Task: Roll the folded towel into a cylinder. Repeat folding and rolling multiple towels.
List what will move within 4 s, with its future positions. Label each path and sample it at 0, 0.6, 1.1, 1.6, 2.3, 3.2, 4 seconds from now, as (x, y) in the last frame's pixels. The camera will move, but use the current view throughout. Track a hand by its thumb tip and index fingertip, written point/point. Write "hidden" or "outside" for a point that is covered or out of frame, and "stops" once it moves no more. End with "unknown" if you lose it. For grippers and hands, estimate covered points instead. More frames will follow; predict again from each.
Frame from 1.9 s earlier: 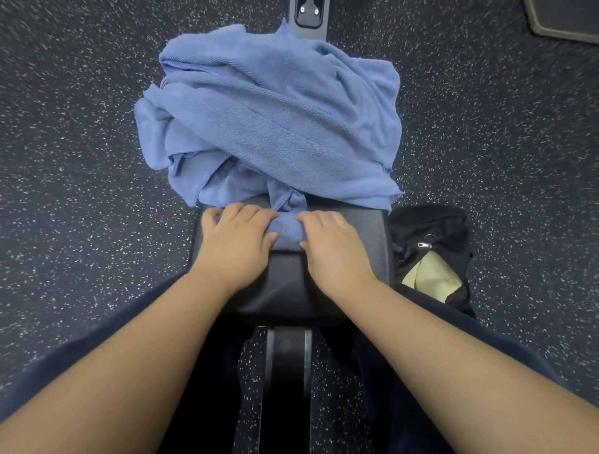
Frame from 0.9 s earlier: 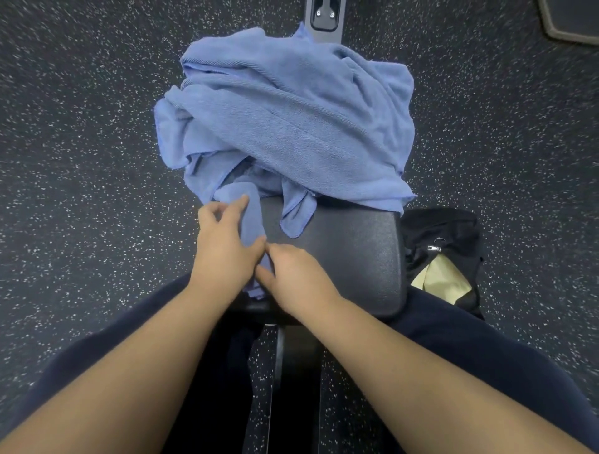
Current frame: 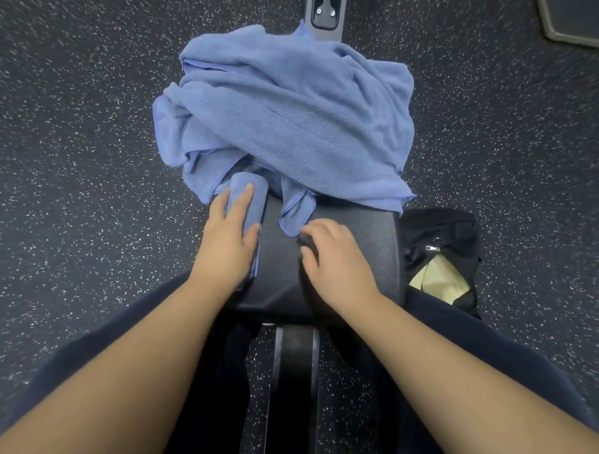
blue microfiber towel: (286, 136) (286, 136) (287, 147) (285, 147) (285, 148) hidden hidden
left hand: (255, 222)/(248, 181) (259, 225)/(257, 188) (261, 224)/(253, 187) (241, 217)/(230, 185) (205, 165)/(219, 128) unknown
right hand: (303, 247)/(302, 230) (292, 195)/(294, 158) (303, 202)/(294, 175) (313, 203)/(299, 170) (318, 189)/(305, 159) unknown

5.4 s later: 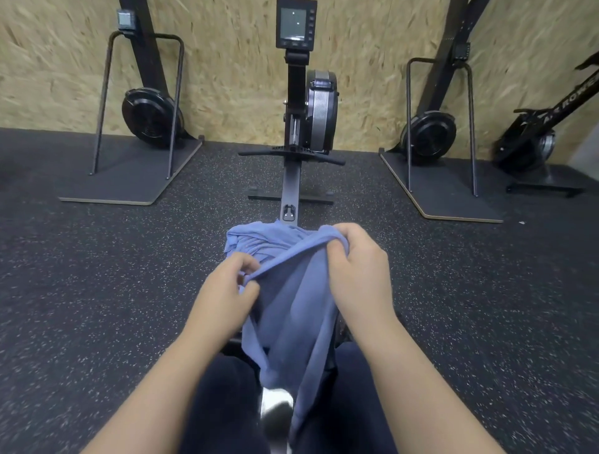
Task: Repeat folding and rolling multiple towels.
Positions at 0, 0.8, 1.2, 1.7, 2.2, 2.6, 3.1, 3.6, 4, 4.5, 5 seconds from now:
blue microfiber towel: (292, 309) (276, 319) (276, 298) (287, 335) (268, 294) (290, 329) (277, 326) (289, 326) (289, 332) (280, 335) (295, 330)
left hand: (249, 284)/(261, 273) (271, 257)/(279, 252) (215, 223)/(223, 222) (280, 271)/(284, 269) (252, 245)/(253, 229) (278, 283)/(302, 265) (281, 272)/(293, 270) (281, 267)/(280, 267) (296, 271)/(295, 266) (289, 275)/(282, 274) (300, 271)/(294, 273)
right hand: (332, 236)/(320, 230) (297, 277)/(292, 267) (330, 278)/(337, 283) (282, 265)/(274, 270) (296, 261)/(297, 277) (294, 283)/(276, 255) (286, 266)/(287, 257) (285, 273)/(286, 262) (299, 265)/(291, 277) (293, 275)/(269, 269) (324, 246)/(311, 246)

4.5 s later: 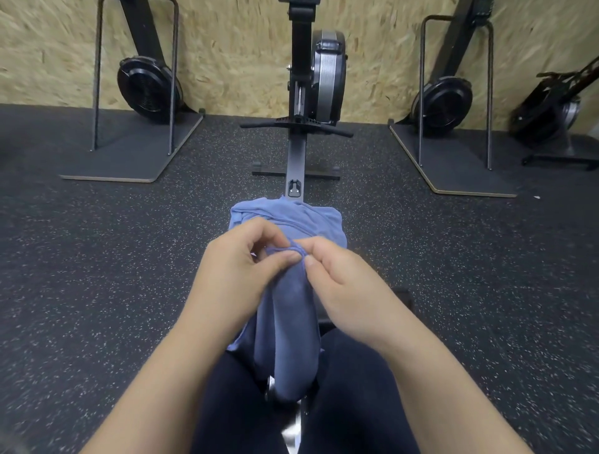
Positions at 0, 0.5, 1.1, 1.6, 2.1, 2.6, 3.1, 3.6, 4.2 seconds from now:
blue microfiber towel: (288, 318) (304, 313) (318, 283) (326, 288) (336, 285) (344, 351) (310, 359) (311, 391) (371, 303)
left hand: (298, 254)/(289, 253) (309, 249)/(303, 252) (241, 241)/(232, 250) (213, 218)/(213, 204) (215, 196)/(211, 211) (310, 224)/(321, 201) (348, 235)/(329, 228) (326, 249)/(296, 253) (286, 268)/(283, 251)
right hand: (302, 255)/(275, 248) (336, 222)/(322, 222) (428, 194)/(406, 190) (476, 226)/(456, 219) (501, 216)/(481, 207) (408, 177)/(409, 206) (344, 215)/(324, 220) (312, 255)/(298, 249) (413, 186)/(403, 187)

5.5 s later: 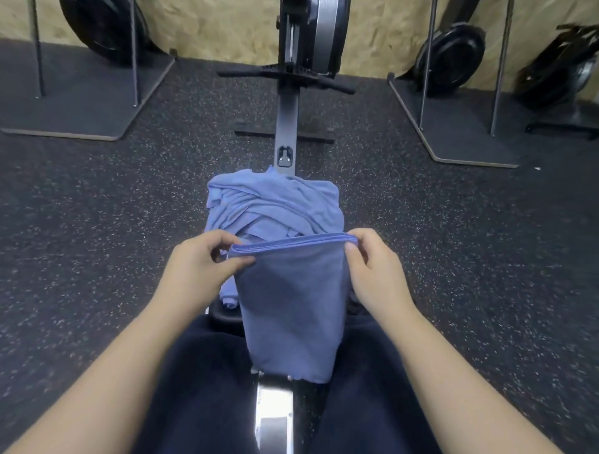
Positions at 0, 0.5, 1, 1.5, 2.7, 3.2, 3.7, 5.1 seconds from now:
blue microfiber towel: (293, 307) (291, 251) (290, 242) (291, 242) (288, 244) (286, 242) (289, 254) (289, 254)
left hand: (253, 257)/(249, 252) (257, 212)/(259, 208) (259, 198)/(262, 196) (258, 200)/(261, 198) (280, 301)/(292, 293) (274, 285)/(276, 286) (265, 310)/(274, 307) (264, 304)/(269, 303)
right hand: (348, 242)/(341, 240) (331, 213)/(328, 213) (322, 198)/(320, 201) (321, 201)/(318, 201) (310, 301)/(307, 283) (306, 311)/(300, 296) (319, 300)/(318, 300) (325, 331)/(317, 313)

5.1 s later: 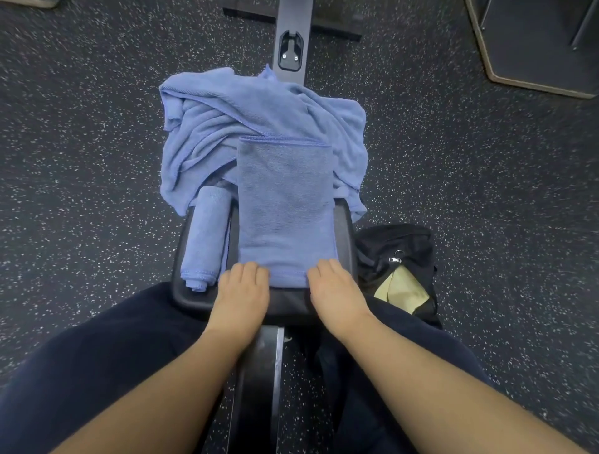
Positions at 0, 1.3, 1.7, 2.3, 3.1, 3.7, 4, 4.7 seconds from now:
blue microfiber towel: (286, 213) (289, 215) (290, 213) (291, 222) (291, 216) (289, 235) (290, 235) (290, 230)
left hand: (246, 286)/(255, 281) (267, 289)/(267, 269) (253, 277)/(265, 259) (263, 270)/(272, 266) (263, 262)/(276, 242) (259, 272)/(270, 256) (263, 269)/(275, 256) (264, 261)/(274, 243)
right hand: (328, 323)/(319, 299) (315, 301)/(318, 283) (313, 278)/(317, 269) (317, 267)/(312, 264) (319, 273)/(310, 255) (319, 272)/(315, 269) (317, 269)/(307, 265) (314, 270)/(307, 250)

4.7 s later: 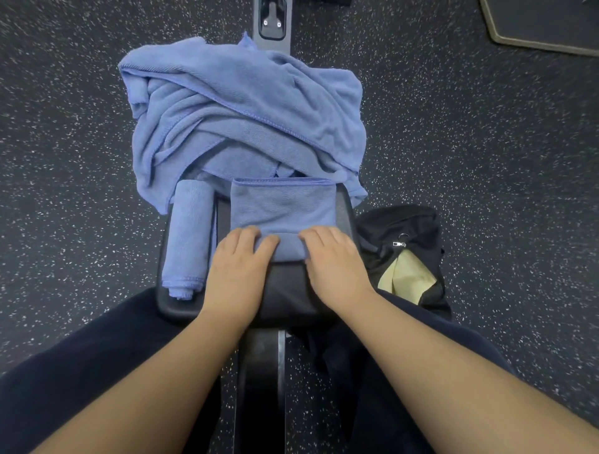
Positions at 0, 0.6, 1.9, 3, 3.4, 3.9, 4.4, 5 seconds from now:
blue microfiber towel: (284, 223) (286, 245) (285, 236) (284, 240) (281, 236) (253, 243) (236, 249) (225, 239)
left hand: (257, 260)/(267, 238) (255, 262)/(265, 253) (274, 248)/(271, 231) (272, 247)/(275, 231) (242, 243)/(253, 214) (195, 234)/(196, 196) (196, 234)/(193, 198) (194, 233)/(190, 199)
right hand: (314, 265)/(304, 244) (310, 256)/(302, 250) (306, 264)/(297, 237) (299, 246)/(292, 241) (301, 266)/(294, 239) (260, 261)/(270, 244) (229, 246)/(250, 242) (210, 243)/(233, 221)

